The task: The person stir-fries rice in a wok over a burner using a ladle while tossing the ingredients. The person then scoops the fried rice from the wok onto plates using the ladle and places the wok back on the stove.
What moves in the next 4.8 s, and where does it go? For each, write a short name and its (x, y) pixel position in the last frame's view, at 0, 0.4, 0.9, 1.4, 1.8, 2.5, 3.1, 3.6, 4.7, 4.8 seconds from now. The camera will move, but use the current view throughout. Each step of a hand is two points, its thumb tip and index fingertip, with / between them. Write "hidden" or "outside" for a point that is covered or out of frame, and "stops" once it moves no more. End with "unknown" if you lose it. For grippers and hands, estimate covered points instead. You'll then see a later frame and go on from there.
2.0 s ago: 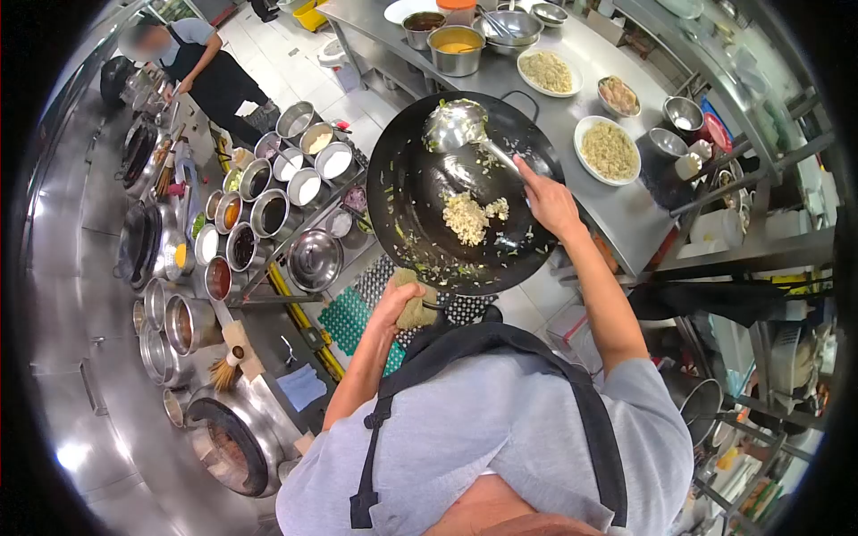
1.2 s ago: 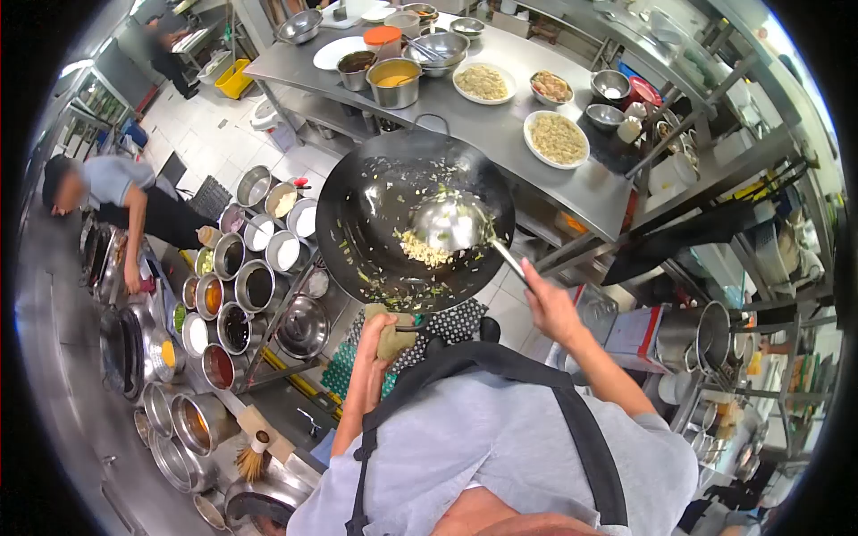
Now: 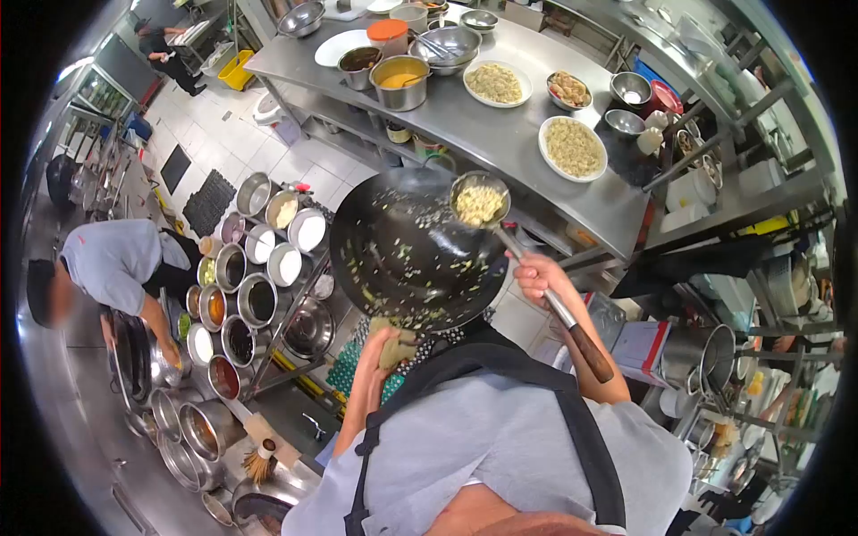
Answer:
black wok: (421, 249) (383, 212) (373, 180) (368, 151) (434, 114) (521, 93) (529, 82) (537, 79) (552, 70) (550, 68)
long steel ladle with wooden handle: (507, 239) (527, 80) (515, 101) (527, 110) (490, 110) (554, 167) (592, 162) (591, 146) (575, 107) (587, 132)
olive green cloth: (393, 344) (389, 323) (379, 292) (346, 259) (406, 217) (482, 168) (485, 156) (494, 155) (510, 138) (507, 137)
left hand: (395, 331)/(398, 325) (390, 308)/(387, 303) (374, 274)/(384, 275) (352, 242)/(355, 239) (413, 202)/(415, 197) (490, 151)/(490, 149) (496, 142)/(496, 137) (504, 142)/(504, 136) (520, 127)/(519, 126) (517, 123)/(517, 121)
right hand: (522, 260)/(516, 254) (528, 114)/(537, 93) (520, 138)/(527, 112) (533, 149)/(541, 127) (526, 155)/(520, 127) (590, 211)/(582, 184) (628, 203)/(620, 174) (621, 187)/(616, 158) (600, 157)/(598, 129) (614, 180)/(612, 152)

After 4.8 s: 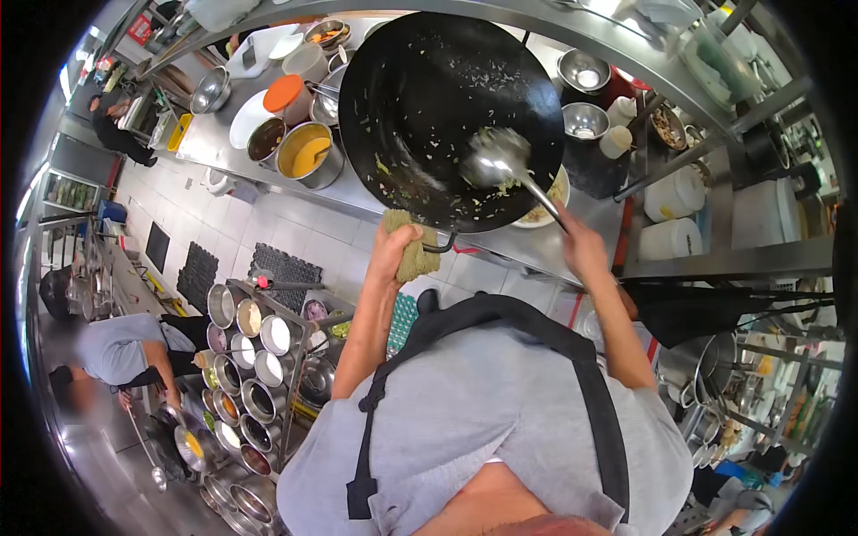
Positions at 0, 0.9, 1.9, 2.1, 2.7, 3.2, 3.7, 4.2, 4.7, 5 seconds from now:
black wok: (450, 122) (440, 116) (444, 115) (433, 113) (419, 100) (398, 112) (373, 175) (392, 201) (355, 244) (353, 249)
long steel ladle with wooden handle: (524, 180) (548, 204) (492, 135) (551, 203) (568, 197) (569, 217) (551, 208) (517, 209) (539, 188) (538, 190)
olive green cloth: (412, 248) (405, 237) (401, 231) (396, 229) (390, 206) (360, 220) (338, 289) (365, 324) (358, 364) (355, 369)
left hand: (417, 229)/(423, 213) (412, 221)/(416, 207) (408, 213)/(413, 198) (403, 211)/(406, 196) (396, 188)/(394, 178) (363, 203)/(366, 193) (339, 274)/(348, 262) (364, 307)/(370, 293) (347, 349)/(350, 333) (347, 353)/(350, 336)
right hand: (567, 235)/(560, 202) (577, 251)/(572, 219) (545, 196)/(533, 160) (578, 245)/(573, 212) (600, 255)/(594, 221) (584, 278)/(590, 244) (541, 277)/(553, 250) (549, 270)/(549, 236) (548, 241)/(553, 211) (552, 245)/(555, 214)

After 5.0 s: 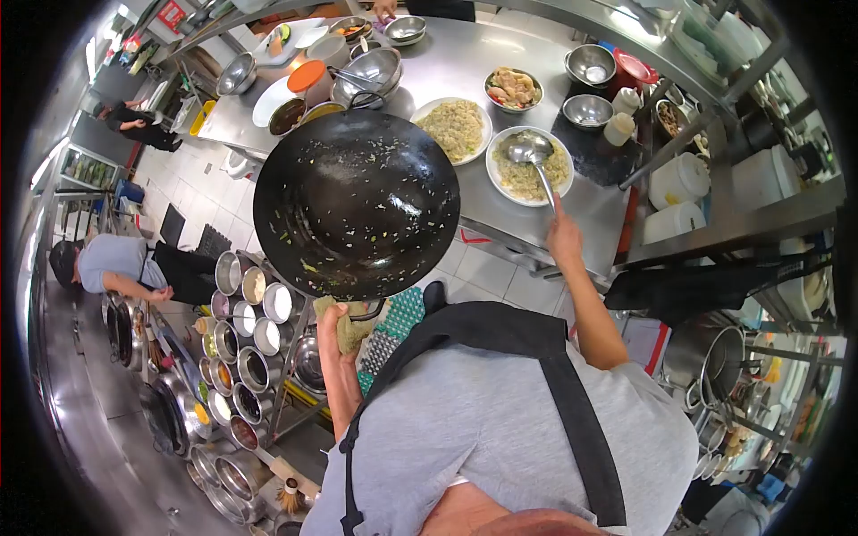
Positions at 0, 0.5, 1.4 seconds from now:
black wok: (357, 205) (354, 236) (284, 489)
long steel ladle with wooden handle: (542, 170) (551, 166) (242, 453)
olive green cloth: (347, 324) (354, 358) (357, 527)
left hand: (340, 305)/(346, 292) (344, 341)/(350, 328) (344, 526)/(344, 516)
right hand: (555, 225)/(557, 193) (564, 222)/(569, 193) (314, 455)/(283, 443)

